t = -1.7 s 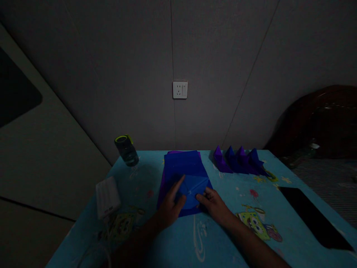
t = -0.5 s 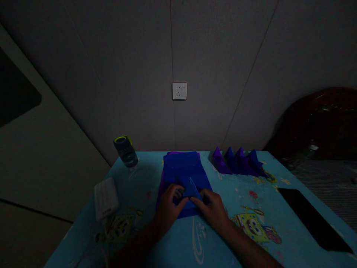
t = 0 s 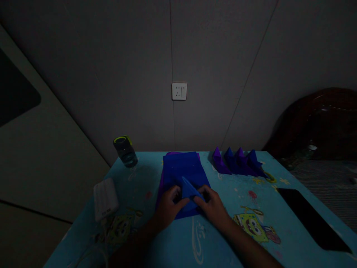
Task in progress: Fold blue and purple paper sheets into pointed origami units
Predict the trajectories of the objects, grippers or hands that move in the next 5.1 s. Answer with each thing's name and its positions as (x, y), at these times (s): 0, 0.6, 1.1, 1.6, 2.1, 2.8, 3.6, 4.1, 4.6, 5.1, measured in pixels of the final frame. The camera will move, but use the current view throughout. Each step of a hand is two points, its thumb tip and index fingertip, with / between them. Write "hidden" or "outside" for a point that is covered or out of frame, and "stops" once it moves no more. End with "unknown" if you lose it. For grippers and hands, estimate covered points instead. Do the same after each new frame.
blue origami paper boat: (190, 193) (190, 198) (189, 196) (191, 202) (194, 206) (189, 186) (183, 194) (182, 197) (177, 195) (178, 202)
left hand: (189, 198)/(185, 197) (185, 196)/(190, 187) (184, 194)/(186, 200) (188, 199)/(189, 199) (187, 200)/(186, 189) (170, 185)/(167, 182) (186, 200)/(187, 187) (182, 192)/(183, 189) (174, 190)/(171, 184) (172, 181)/(173, 177)
right hand: (194, 195)/(198, 199) (199, 206)/(192, 185) (196, 197)/(192, 186) (192, 198)/(195, 206) (196, 194)/(195, 197) (210, 182)/(207, 181) (194, 202)/(189, 195) (191, 201)/(191, 205) (187, 203)/(186, 212) (195, 220)/(188, 224)

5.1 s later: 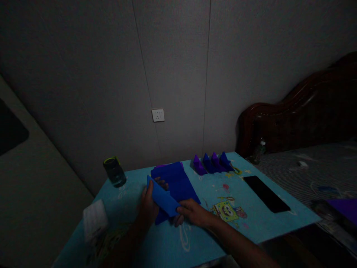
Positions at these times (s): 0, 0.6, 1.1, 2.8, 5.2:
blue origami paper boat: (163, 198) (166, 222) (169, 218) (179, 205) (244, 193)
left hand: (156, 182)/(157, 180) (148, 197)/(154, 195) (157, 205)/(163, 197) (171, 203)/(172, 197) unknown
right hand: (176, 208)/(174, 217) (188, 227)/(182, 231) (181, 217)/(176, 225) (183, 200)/(182, 194) (251, 204)/(253, 205)

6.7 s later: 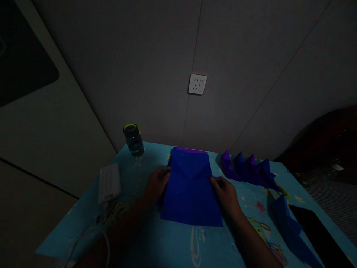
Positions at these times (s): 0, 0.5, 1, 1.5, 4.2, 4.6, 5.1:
blue paper sheet: (191, 188) (192, 189) (192, 198) (189, 198) (188, 176) (192, 175) (194, 207)
left hand: (171, 174)/(172, 170) (175, 177)/(174, 172) (172, 178)/(174, 175) (169, 175)/(175, 174) (187, 193)/(191, 187) (184, 184)/(181, 176) (187, 193)/(189, 177)
right hand: (211, 178)/(211, 183) (213, 179)/(213, 180) (219, 178)/(216, 178) (210, 188)/(208, 174) (202, 195)/(200, 195) (201, 194)/(205, 209) (205, 190)/(203, 182)

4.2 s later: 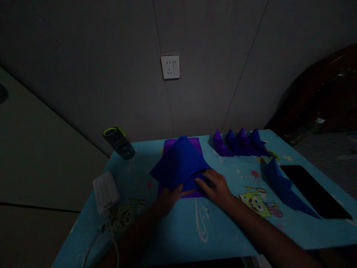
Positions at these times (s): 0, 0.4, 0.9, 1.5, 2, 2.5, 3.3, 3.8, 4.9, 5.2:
blue paper sheet: (181, 165) (185, 163) (192, 193) (188, 189) (187, 190) (187, 190) (191, 190) (188, 177) (189, 164) (189, 164)
left hand: (183, 181)/(187, 174) (179, 174)/(175, 167) (182, 182)/(183, 165) (182, 185)/(188, 185) (185, 194)/(189, 187) (177, 189)/(184, 183) (182, 194)/(185, 170) (176, 177)/(175, 171) (165, 169)/(162, 164) (168, 168)/(165, 161)
right hand: (196, 180)/(195, 180) (196, 179)/(203, 191) (199, 174)/(197, 167) (197, 183)/(188, 179) (195, 209)/(188, 186) (196, 186)/(193, 183) (202, 190)/(201, 185) (211, 165)/(213, 155) (211, 162)/(212, 171) (211, 163)/(212, 171)

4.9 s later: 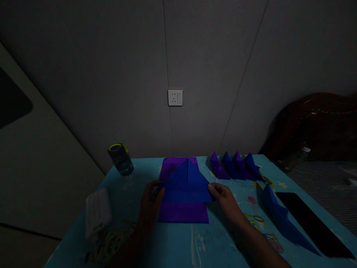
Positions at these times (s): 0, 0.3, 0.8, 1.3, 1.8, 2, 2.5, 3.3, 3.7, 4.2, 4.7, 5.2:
blue paper sheet: (186, 185) (186, 184) (187, 185) (188, 183) (189, 187) (189, 186) (185, 180) (182, 177) (182, 178) (182, 183) (185, 183) (182, 190)
left hand: (163, 188)/(161, 183) (166, 188)/(164, 180) (168, 189)/(168, 187) (165, 192)/(168, 186) (164, 194)/(167, 186) (164, 196)/(168, 193) (163, 189)/(162, 181) (163, 190)/(160, 183) (164, 194)/(167, 188) (183, 208)/(189, 195) (176, 201)/(182, 189) (174, 195)/(174, 188)
right hand: (208, 184)/(208, 194) (207, 184)/(208, 194) (209, 184)/(208, 190) (211, 184)/(209, 184) (212, 188)/(210, 188) (215, 187)/(212, 187) (209, 184)/(209, 180) (207, 190)/(205, 184) (207, 191)/(204, 190) (191, 201)/(189, 200) (193, 195)/(194, 200) (196, 199)/(201, 179)

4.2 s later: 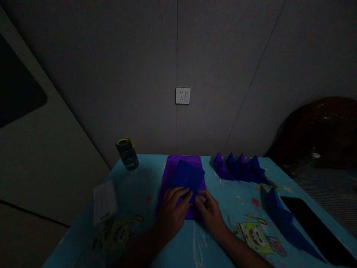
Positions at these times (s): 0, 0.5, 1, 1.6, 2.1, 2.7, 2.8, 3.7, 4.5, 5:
blue paper sheet: (187, 180) (190, 180) (186, 187) (189, 195) (194, 200) (191, 197) (191, 197) (191, 189) (196, 190) (188, 193)
left hand: (187, 204)/(194, 192) (180, 197)/(188, 187) (179, 191)/(179, 185) (180, 196)/(182, 192) (183, 200)/(187, 200) (177, 192)/(175, 178) (179, 192)/(178, 184) (181, 201)/(183, 195) (184, 197)/(185, 184) (182, 196)/(185, 191)
right hand: (196, 198)/(193, 197) (198, 193)/(198, 198) (201, 197)/(206, 177) (203, 203)/(197, 197) (206, 191)/(206, 193) (204, 189)/(200, 191) (204, 189)/(202, 191) (210, 194)/(208, 195) (199, 198)/(199, 184) (200, 202)/(194, 189)

